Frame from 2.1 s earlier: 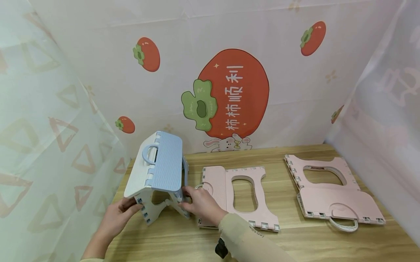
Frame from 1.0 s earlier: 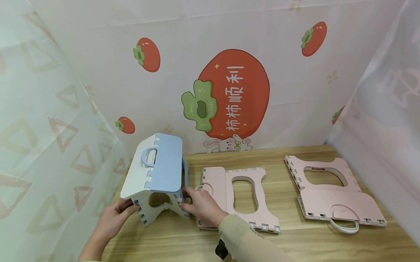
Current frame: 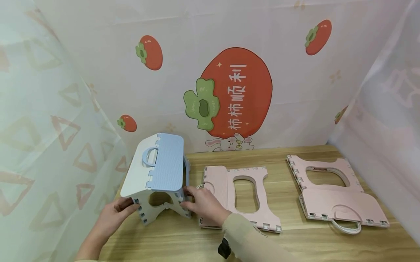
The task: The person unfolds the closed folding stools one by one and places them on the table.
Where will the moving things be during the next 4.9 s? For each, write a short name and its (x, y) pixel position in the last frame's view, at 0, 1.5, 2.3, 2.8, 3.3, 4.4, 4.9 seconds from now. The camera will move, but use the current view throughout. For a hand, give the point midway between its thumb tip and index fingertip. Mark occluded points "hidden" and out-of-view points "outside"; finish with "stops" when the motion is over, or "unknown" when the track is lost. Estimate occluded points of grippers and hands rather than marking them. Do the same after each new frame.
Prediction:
left hand: (133, 202) (144, 173) (143, 173) (145, 175) (145, 175) (153, 180) (161, 189)
right hand: (178, 198) (164, 175) stops

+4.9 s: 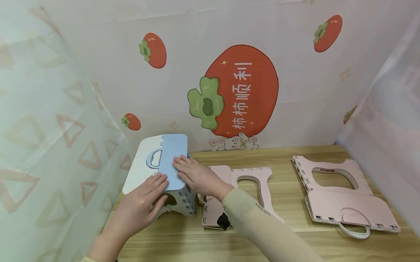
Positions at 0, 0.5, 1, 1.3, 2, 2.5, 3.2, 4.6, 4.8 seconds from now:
left hand: (164, 190) (174, 194) (172, 194) (169, 193) (164, 193) (160, 191) (155, 189) (153, 189) (150, 189)
right hand: (171, 170) (172, 167) (172, 167) (172, 169) (171, 172) (173, 174) (173, 176) (188, 161) (187, 163)

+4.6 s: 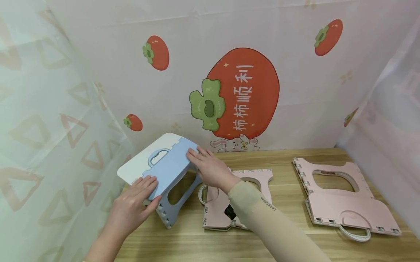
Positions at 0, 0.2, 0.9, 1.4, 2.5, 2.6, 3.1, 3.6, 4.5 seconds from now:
blue and white folding stool: (162, 175) (162, 175) (162, 172) (161, 170) (158, 168) (158, 168) (158, 167) (156, 166) (151, 164)
left hand: (154, 189) (151, 189) (140, 184) (133, 180) (136, 174) (138, 175) (139, 173) (139, 172) (133, 168)
right hand: (189, 162) (189, 163) (187, 167) (184, 171) (177, 183) (176, 185) (176, 187) (179, 187) (213, 188)

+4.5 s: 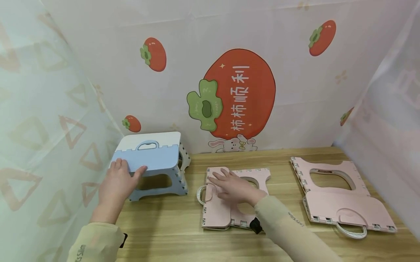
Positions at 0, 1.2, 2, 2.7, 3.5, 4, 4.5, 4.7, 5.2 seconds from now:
left hand: (131, 168) (127, 164) (131, 165) (181, 192) (187, 194) (192, 195) (197, 198) stops
right hand: (210, 188) (238, 185) (237, 185) (231, 189) (231, 210) (233, 214) (234, 215) stops

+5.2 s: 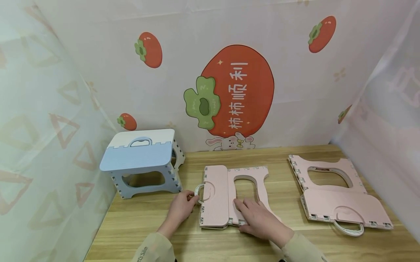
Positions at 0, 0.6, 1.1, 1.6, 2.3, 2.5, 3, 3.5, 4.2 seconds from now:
left hand: (194, 197) (194, 196) (195, 195) (195, 194) (194, 193) (194, 192) (194, 189) (194, 186) (194, 183)
right hand: (233, 217) (237, 222) (238, 223) (239, 223) (240, 222) stops

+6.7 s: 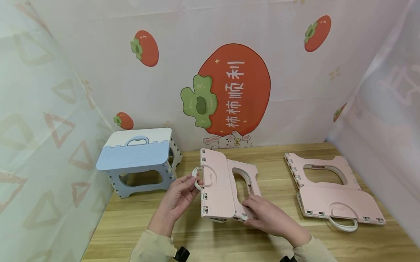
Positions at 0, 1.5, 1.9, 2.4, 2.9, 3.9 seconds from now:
left hand: (194, 177) (195, 173) (195, 172) (197, 171) (197, 170) (199, 168)

